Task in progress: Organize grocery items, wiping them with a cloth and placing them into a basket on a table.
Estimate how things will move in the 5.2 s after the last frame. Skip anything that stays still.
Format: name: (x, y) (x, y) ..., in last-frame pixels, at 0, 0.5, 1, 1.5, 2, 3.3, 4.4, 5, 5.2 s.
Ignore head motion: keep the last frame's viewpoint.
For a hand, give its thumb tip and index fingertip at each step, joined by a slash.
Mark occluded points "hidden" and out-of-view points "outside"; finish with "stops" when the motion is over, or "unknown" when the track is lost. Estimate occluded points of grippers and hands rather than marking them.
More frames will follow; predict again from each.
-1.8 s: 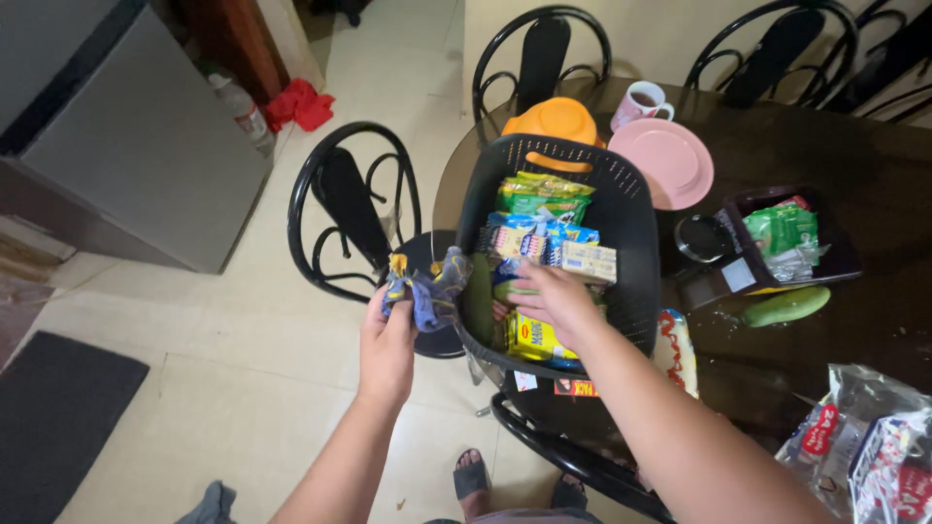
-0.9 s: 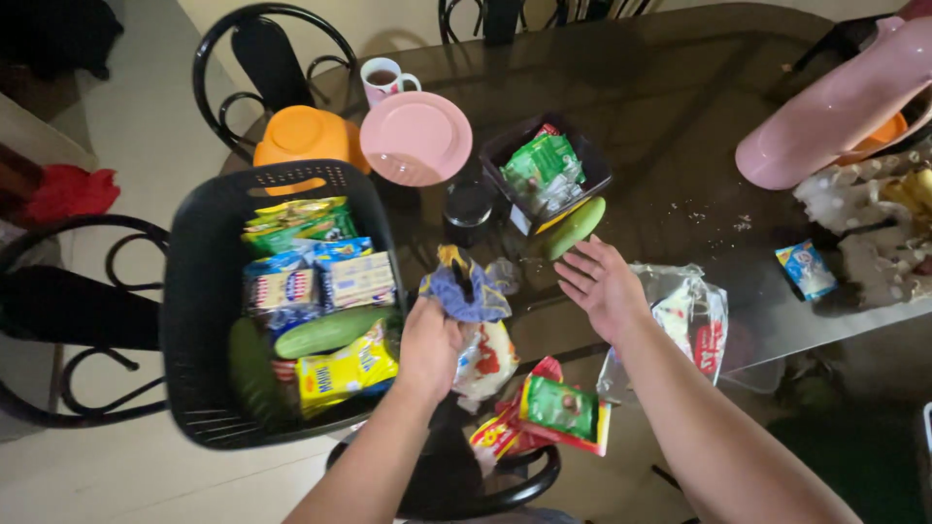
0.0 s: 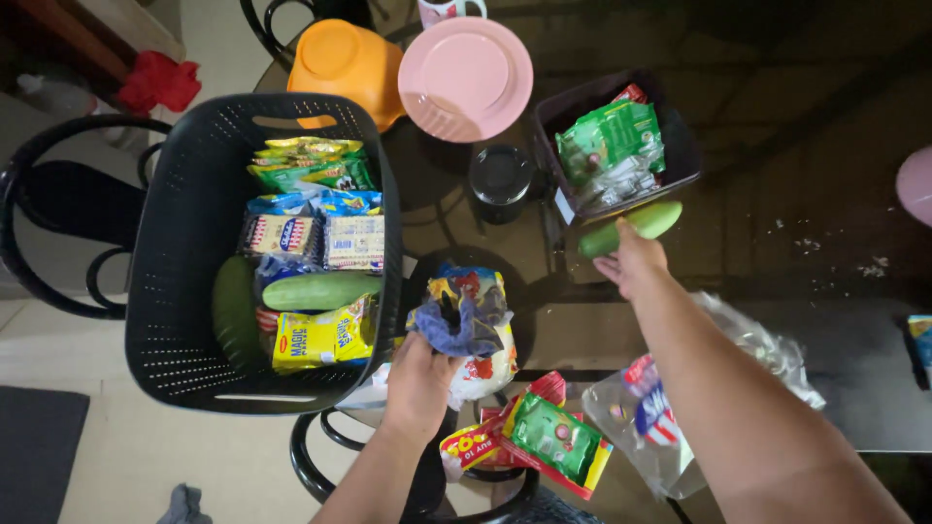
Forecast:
blue and yellow cloth: (462, 319) (487, 307) (490, 379) (326, 337) (272, 359) (286, 423) (292, 396) (301, 402) (303, 422)
green cucumber: (631, 229) (595, 303) (492, 288) (352, 478) (328, 472) (343, 341) (388, 353) (377, 341) (374, 342)
left hand: (458, 343)/(456, 327) (469, 327)/(487, 313) (474, 408)/(434, 311) (315, 355)/(339, 326) (258, 381)/(285, 348) (305, 478)/(298, 387) (305, 424)/(306, 382) (304, 427)/(326, 390) (239, 392)/(325, 373)
right hand: (620, 218)/(619, 230) (610, 311)/(588, 297) (506, 354)/(477, 316) (381, 393)/(324, 439) (344, 394)/(315, 441) (381, 353)/(339, 332) (413, 323)/(384, 308) (432, 284)/(389, 264) (399, 285)/(386, 275)

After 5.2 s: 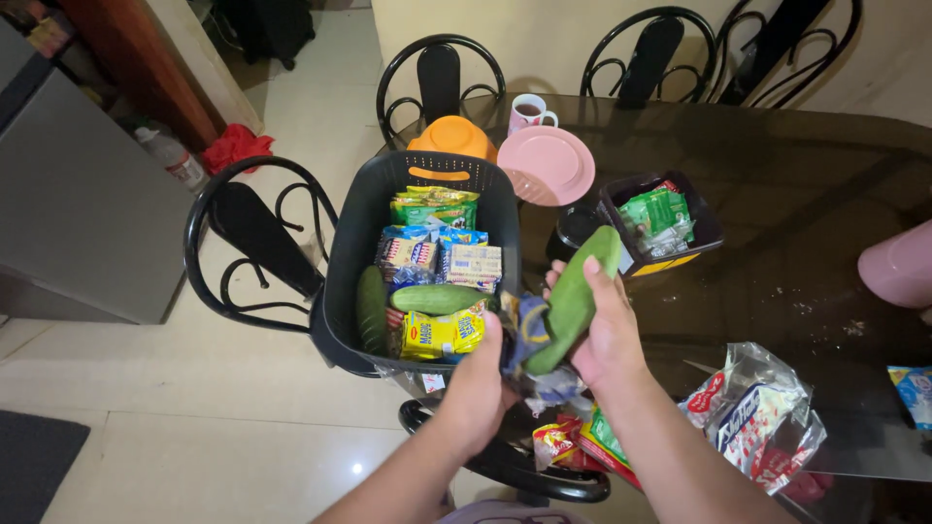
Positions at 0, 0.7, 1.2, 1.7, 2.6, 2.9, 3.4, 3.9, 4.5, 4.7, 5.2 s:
blue and yellow cloth: (529, 346) (529, 388) (512, 250) (507, 278) (453, 335) (440, 364) (357, 270) (381, 283) (381, 283) (381, 283) (433, 285)
green cucumber: (574, 300) (561, 297) (523, 424) (536, 385) (483, 293) (466, 293) (416, 283) (427, 284) (423, 298) (417, 305) (407, 299)
left hand: (494, 317)/(539, 317) (498, 323)/(547, 342) (556, 352)/(559, 277) (506, 274)/(516, 280) (466, 331)/(459, 323) (450, 359)/(439, 361) (343, 271)/(344, 266) (377, 293)/(361, 270) (378, 294)/(362, 270) (379, 294)/(363, 271) (433, 285)/(418, 263)
right hand: (601, 260)/(575, 261) (598, 264)/(565, 237) (580, 302)/(506, 294) (534, 339)/(506, 330) (478, 303)/(471, 287) (462, 273)/(454, 270) (394, 300)/(418, 263) (399, 302)/(426, 275) (402, 310)/(430, 278) (425, 301)/(438, 277) (601, 271)/(600, 254)

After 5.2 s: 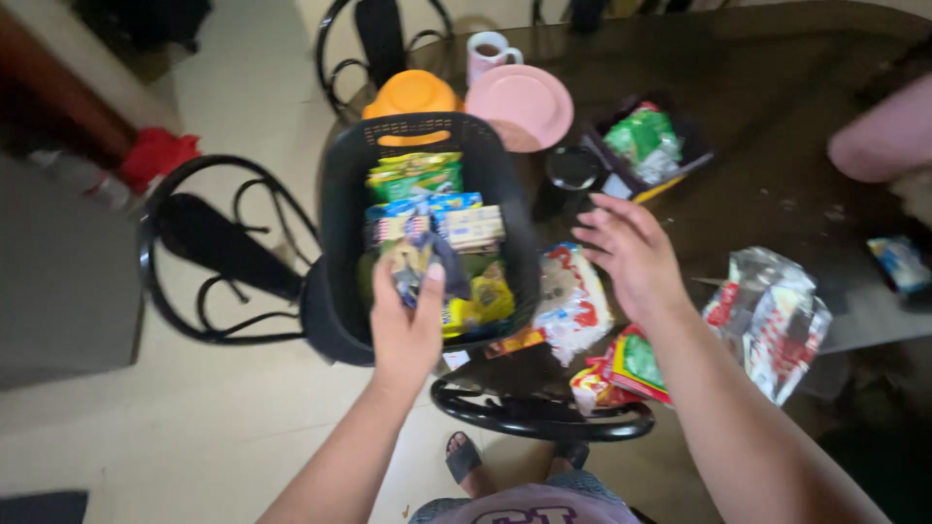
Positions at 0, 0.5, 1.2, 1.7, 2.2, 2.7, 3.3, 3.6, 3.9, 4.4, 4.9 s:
blue and yellow cloth: (427, 268) (577, 277) (614, 329) (559, 330) (543, 335) (563, 315) (587, 300) stops
clear SkyFlakes plastic bag: (767, 323) (767, 323) (768, 318) (712, 288) (722, 288) (722, 288) (722, 288) (730, 275) (719, 285) (725, 277) (681, 247)
green wrapper with red and yellow edge: (642, 362) (642, 362) (642, 362) (642, 362) (632, 368) (671, 351) (792, 312) (830, 293) (794, 278) (737, 282) (693, 247)
left hand: (432, 271)/(409, 249) (621, 285)/(597, 266) (662, 338)/(637, 317) (607, 333)/(581, 324) (578, 335)/(560, 327) (604, 316)/(582, 304) (701, 295)/(680, 268) (754, 309)/(707, 285) (703, 305)/(681, 301) (698, 303)/(683, 301) (661, 284)/(646, 280)
right hand: (602, 218)/(595, 200) (804, 306)/(800, 299) (764, 357)/(845, 336) (775, 324)/(802, 307) (672, 428)/(653, 361) (696, 401)/(696, 346) (814, 354)/(802, 320) (839, 321)/(862, 297) (798, 310)/(822, 280) (739, 315)/(759, 283) (758, 316)/(764, 304)

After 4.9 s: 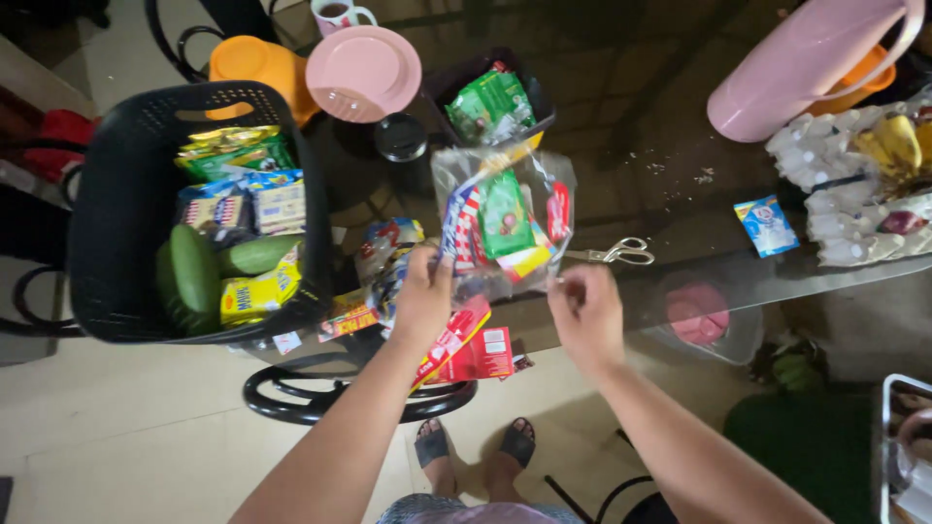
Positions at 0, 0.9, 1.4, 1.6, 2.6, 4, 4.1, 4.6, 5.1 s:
blue and yellow cloth: (390, 287) (390, 287) (390, 287) (390, 287) (390, 287) (416, 280) (418, 276) (421, 287) (421, 287)
clear SkyFlakes plastic bag: (502, 218) (425, 240) (495, 256) (522, 285) (516, 282) (513, 311) (510, 310) (501, 303) (500, 304)
green wrapper with red and yellow edge: (505, 218) (426, 237) (498, 260) (525, 294) (533, 279) hidden hidden hidden hidden
red and yellow promo wrapper: (466, 346) (439, 346) (648, 305) (614, 306) (541, 341) (505, 344) (500, 342) (462, 347) (480, 343)
small orange printed wrapper: (347, 322) (347, 322) (347, 322) (347, 322) (347, 322) (347, 322) (347, 322) (355, 316) (372, 366)
left hand: (448, 260)/(441, 256) (367, 285)/(359, 280) (436, 281)/(430, 272) (465, 294)/(460, 271) (482, 313)/(481, 305) (406, 303)/(362, 281) (405, 299)/(392, 286) (362, 351)/(339, 308) (359, 342)/(355, 338)
right hand: (544, 288)/(558, 274) (514, 350)/(500, 334) (662, 321)/(657, 298) (628, 326)/(620, 305) (548, 352)/(541, 331) (546, 282)/(547, 287) (539, 284)/(551, 283) (483, 293)/(487, 278) (469, 309)/(473, 297)

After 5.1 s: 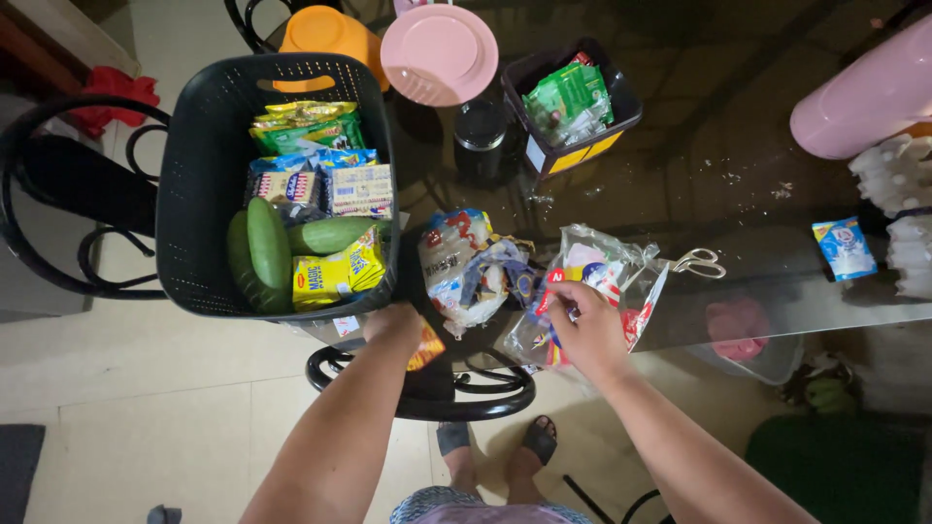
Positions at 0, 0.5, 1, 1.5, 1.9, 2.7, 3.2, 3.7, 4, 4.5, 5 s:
blue and yellow cloth: (491, 279) (491, 279) (491, 279) (512, 255) (511, 258) (555, 239) (545, 274) (582, 247) (539, 286) (544, 364) (622, 245)
clear SkyFlakes plastic bag: (585, 298) (613, 293) (605, 297) (583, 314) stops
red and yellow promo wrapper: (588, 339) (599, 337) (610, 334) (569, 320) (569, 320) (569, 320) hidden hidden hidden hidden hidden
small orange printed wrapper: (424, 346) (519, 299) (671, 288) (618, 294) (608, 312) hidden hidden (623, 330) stops
white noodle pack with red and blue print: (456, 255) (456, 255) (456, 255) (456, 255) (456, 255) (459, 256) (467, 248) (466, 242) (500, 255) (526, 299) (608, 342)
left hand: (412, 321)/(407, 317) (509, 287)/(488, 276) (559, 310)/(540, 292) (507, 281)/(498, 240) (499, 272)/(492, 253) (469, 269)/(430, 270) (476, 247)/(448, 255) (454, 232)/(451, 220) (473, 239)/(501, 225) (481, 267)/(528, 253) (548, 280)/(588, 262)
right hand: (551, 300)/(553, 288) (538, 297)/(536, 275) (684, 302)/(681, 297) (618, 298)/(625, 289) (611, 298)/(615, 292) (592, 217)/(560, 210) (544, 287)/(553, 255) (631, 193)/(595, 212) (572, 223)/(585, 183) (526, 329)/(559, 250) (629, 240)/(661, 181)

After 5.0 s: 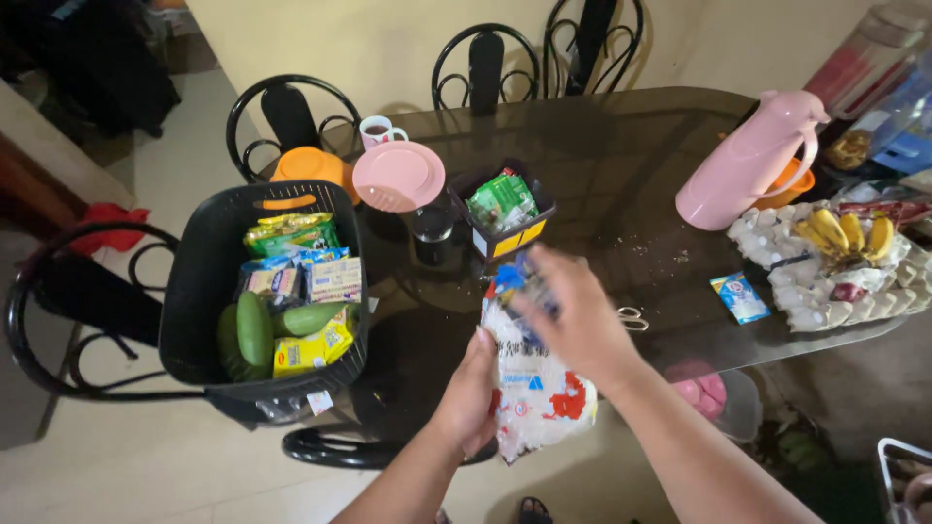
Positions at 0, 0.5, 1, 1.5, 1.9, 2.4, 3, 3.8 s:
blue and yellow cloth: (527, 291) (565, 335) (536, 313) (552, 275) (487, 325) (486, 287) (457, 292) (491, 276)
white noodle pack with red and blue print: (534, 371) (539, 337) (505, 313) (451, 340) (442, 323) (466, 365) (484, 333) (472, 347)
left hand: (483, 326)/(515, 313) (482, 307)/(514, 295) (459, 315)/(485, 297) (382, 330)/(436, 315) (384, 326)/(436, 311) (426, 333)/(444, 312) stops
right hand: (531, 287)/(547, 247) (579, 373)/(555, 342) (498, 368)/(465, 328) (562, 276)/(554, 252) (479, 413)/(444, 386) (455, 340)/(423, 302) (455, 371)/(424, 334) (494, 319)/(475, 275)

